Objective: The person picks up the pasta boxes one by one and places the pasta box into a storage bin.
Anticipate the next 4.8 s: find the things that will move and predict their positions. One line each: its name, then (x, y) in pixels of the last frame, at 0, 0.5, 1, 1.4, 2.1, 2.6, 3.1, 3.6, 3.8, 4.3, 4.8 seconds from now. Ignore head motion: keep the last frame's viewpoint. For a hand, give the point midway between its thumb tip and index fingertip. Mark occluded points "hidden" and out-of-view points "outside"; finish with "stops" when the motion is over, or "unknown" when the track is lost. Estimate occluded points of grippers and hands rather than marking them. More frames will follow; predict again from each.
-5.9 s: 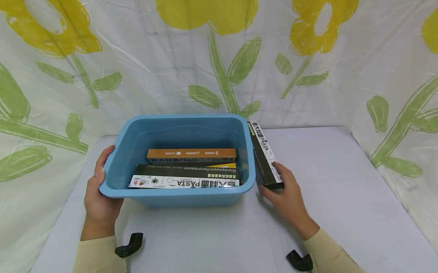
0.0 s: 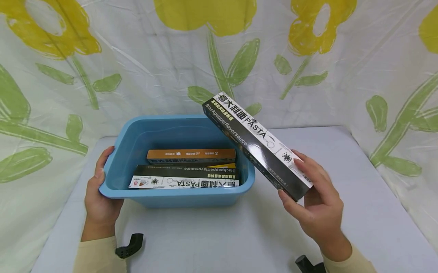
black and white pasta box: (257, 146) (245, 154) (239, 158) (234, 156) (226, 157) (220, 159) (214, 154) (203, 150) (199, 149) (190, 147) (184, 147)
right hand: (285, 178) (275, 183) (270, 184) (266, 177) (254, 169) (242, 167) (237, 159) (229, 152) (224, 151) (214, 149) (208, 146)

